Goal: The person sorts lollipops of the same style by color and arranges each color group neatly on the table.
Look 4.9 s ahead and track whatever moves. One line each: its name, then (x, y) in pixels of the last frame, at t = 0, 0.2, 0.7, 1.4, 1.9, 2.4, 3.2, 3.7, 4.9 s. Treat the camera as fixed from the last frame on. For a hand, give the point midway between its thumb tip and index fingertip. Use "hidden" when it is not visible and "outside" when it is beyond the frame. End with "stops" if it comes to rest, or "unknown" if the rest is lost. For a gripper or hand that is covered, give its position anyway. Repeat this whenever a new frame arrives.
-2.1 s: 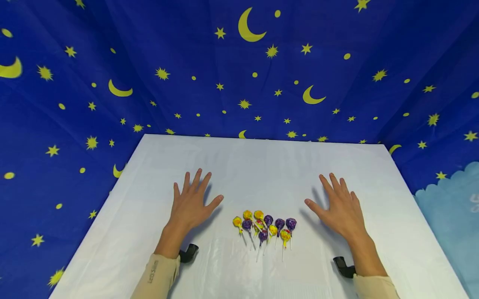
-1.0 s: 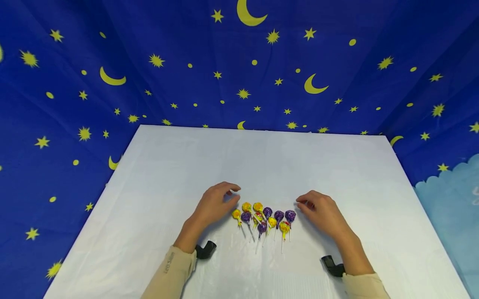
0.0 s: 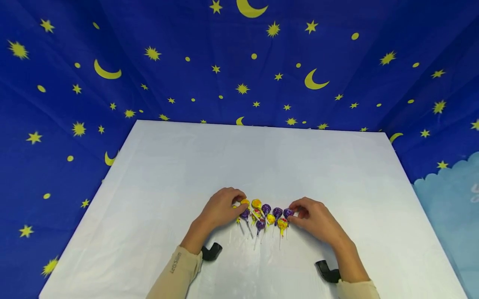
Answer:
purple lollipop: (288, 214) (287, 214) (288, 213) (284, 192) (277, 181) (272, 172) (268, 162) (267, 156) (267, 152)
right hand: (287, 215) (285, 215) (284, 214) (281, 191) (274, 180) (270, 171) (266, 160) (265, 153) (266, 150)

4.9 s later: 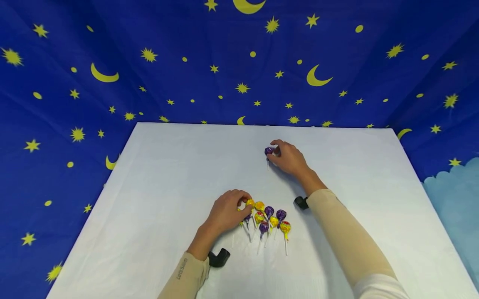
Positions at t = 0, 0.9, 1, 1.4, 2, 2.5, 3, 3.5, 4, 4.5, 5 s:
yellow lollipop: (250, 203) (250, 203) (251, 204) (251, 204) (251, 204) (251, 204) (251, 203) (252, 203) (251, 202) (253, 189) (262, 181)
left hand: (250, 205) (249, 205) (250, 205) (250, 204) (250, 204) (250, 204) (250, 204) (250, 204) (249, 201) (251, 187) (261, 179)
right hand: (268, 150) (271, 161) (271, 163) (272, 173) (270, 188) (261, 199) (257, 204) stops

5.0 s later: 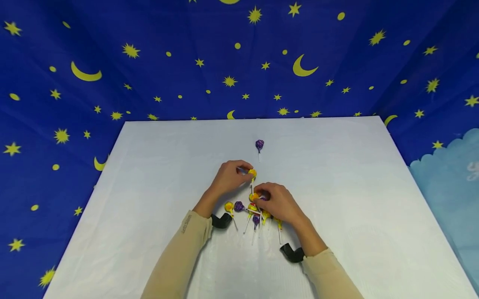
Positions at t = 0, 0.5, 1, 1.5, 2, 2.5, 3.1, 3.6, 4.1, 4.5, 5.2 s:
yellow lollipop: (252, 174) (256, 166) stops
left hand: (252, 172) (254, 165) (259, 163) (259, 161) (259, 161) (255, 159) (249, 168) (244, 186) (245, 198) (245, 203) (245, 206)

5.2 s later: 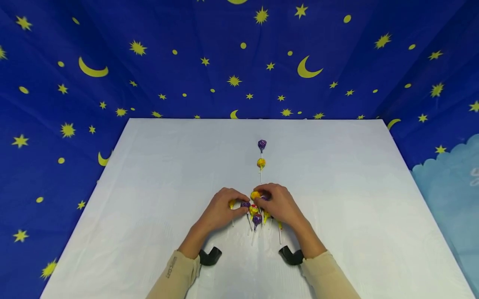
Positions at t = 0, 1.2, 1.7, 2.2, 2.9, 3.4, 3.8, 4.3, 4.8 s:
yellow lollipop: (255, 196) (270, 171) (269, 165) stops
right hand: (253, 195) (268, 170) (267, 164) (268, 164) (273, 163) (267, 175) (264, 181) (262, 196) (259, 202)

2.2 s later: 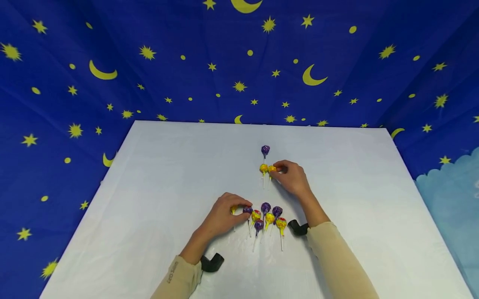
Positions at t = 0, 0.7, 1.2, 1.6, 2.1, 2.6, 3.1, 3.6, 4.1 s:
purple lollipop: (248, 211) (248, 212) (249, 211) (248, 210) (249, 209) (249, 209) (249, 206) (251, 193) (253, 177)
left hand: (249, 210) (249, 211) (250, 211) (249, 210) (250, 210) (249, 208) (249, 205) (251, 193) (253, 175)
right hand: (271, 169) (276, 168) (271, 180) (268, 186) (265, 201) (262, 207) stops

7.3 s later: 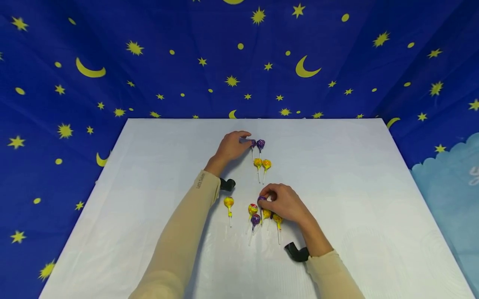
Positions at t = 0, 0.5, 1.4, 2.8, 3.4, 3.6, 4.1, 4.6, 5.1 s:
purple lollipop: (262, 201) (262, 201) (262, 200) (262, 201) (262, 202) (262, 201) (264, 193) (272, 179) (277, 170)
left hand: (249, 139) (242, 142) (233, 157) (231, 197) (228, 203) stops
right hand: (258, 200) (257, 201) (258, 201) (257, 202) (257, 202) (258, 201) (261, 192) (269, 178) (274, 168)

